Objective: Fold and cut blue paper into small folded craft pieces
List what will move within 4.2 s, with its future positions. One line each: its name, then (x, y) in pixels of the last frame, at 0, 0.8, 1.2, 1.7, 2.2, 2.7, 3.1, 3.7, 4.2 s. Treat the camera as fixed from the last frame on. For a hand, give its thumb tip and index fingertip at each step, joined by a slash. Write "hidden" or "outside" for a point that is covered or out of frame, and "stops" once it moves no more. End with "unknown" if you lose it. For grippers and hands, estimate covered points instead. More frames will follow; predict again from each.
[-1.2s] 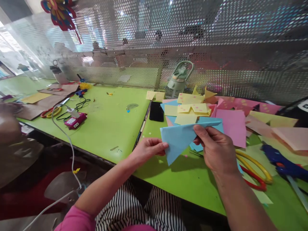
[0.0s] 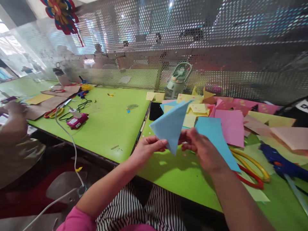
folded blue paper triangle: (171, 125) (162, 123) (167, 123) (173, 142) (174, 168) (170, 165) (164, 163) stops
red and yellow scissors: (244, 167) (244, 167) (244, 167) (244, 167) (244, 167) (244, 167) (244, 168) (232, 178) (220, 187)
blue rectangular paper offcut: (216, 139) (216, 139) (216, 139) (216, 139) (216, 139) (216, 139) (216, 139) (210, 144) (202, 153)
left hand: (169, 141)/(166, 147) (157, 133)/(157, 137) (154, 131)/(153, 135) (163, 148)/(162, 141) (150, 144)/(155, 139) (148, 153)/(138, 132) (142, 149)/(126, 126) (160, 171)/(144, 177) (156, 162)/(145, 172)
right hand: (186, 129)/(177, 139) (162, 145)/(163, 150) (164, 145)/(166, 151) (171, 149)/(169, 146) (190, 174)/(191, 148) (242, 179)/(236, 169) (243, 173)/(242, 167) unknown

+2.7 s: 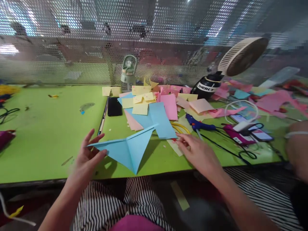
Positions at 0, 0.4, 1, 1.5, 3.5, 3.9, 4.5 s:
folded blue paper triangle: (130, 150) (124, 151) (122, 150) (122, 151) (110, 142) stops
red and yellow scissors: (180, 131) (178, 132) (172, 141) (166, 150) (136, 188) (133, 184) (129, 186)
blue rectangular paper offcut: (161, 120) (161, 120) (154, 124) (142, 131) stops
left hand: (106, 148)/(93, 130) (99, 147)/(75, 128) (120, 160)/(107, 173) (118, 153)/(107, 168) (115, 151)/(110, 145) (113, 151)/(110, 145) (113, 151)/(111, 150)

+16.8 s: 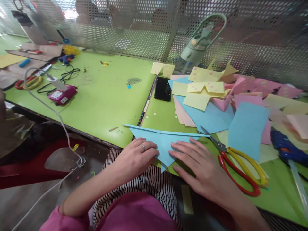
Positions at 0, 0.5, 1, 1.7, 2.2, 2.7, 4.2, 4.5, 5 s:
left hand: (155, 154)/(159, 154) (155, 145)/(154, 145) (155, 156)/(157, 156) (153, 154)/(150, 157) (152, 148)/(154, 141) (153, 148)/(155, 145) (153, 152)/(157, 142) (152, 152)/(156, 140) (159, 154)/(157, 146)
right hand: (175, 162)/(167, 151) (169, 165)/(166, 150) (172, 166)/(165, 162) (175, 158)/(175, 160) (172, 154)/(173, 155) (170, 152)/(169, 147) (169, 156)/(165, 147) stops

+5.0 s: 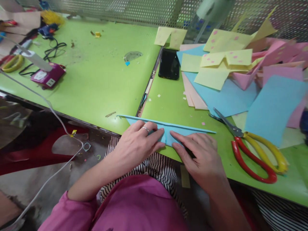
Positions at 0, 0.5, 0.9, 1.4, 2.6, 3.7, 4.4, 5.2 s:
left hand: (164, 142)/(162, 132) (161, 142)/(162, 140) (152, 161)/(161, 147) (159, 163)/(161, 144) (157, 160)/(163, 143) (157, 161)/(165, 145) (161, 164)/(166, 145) (159, 163)/(168, 147)
right hand: (175, 143)/(170, 132) (173, 143)/(170, 134) (172, 153)/(170, 143) (164, 156)/(170, 142) (161, 159)/(170, 143) (159, 160)/(168, 141) (162, 164)/(172, 143) (159, 166)/(171, 145)

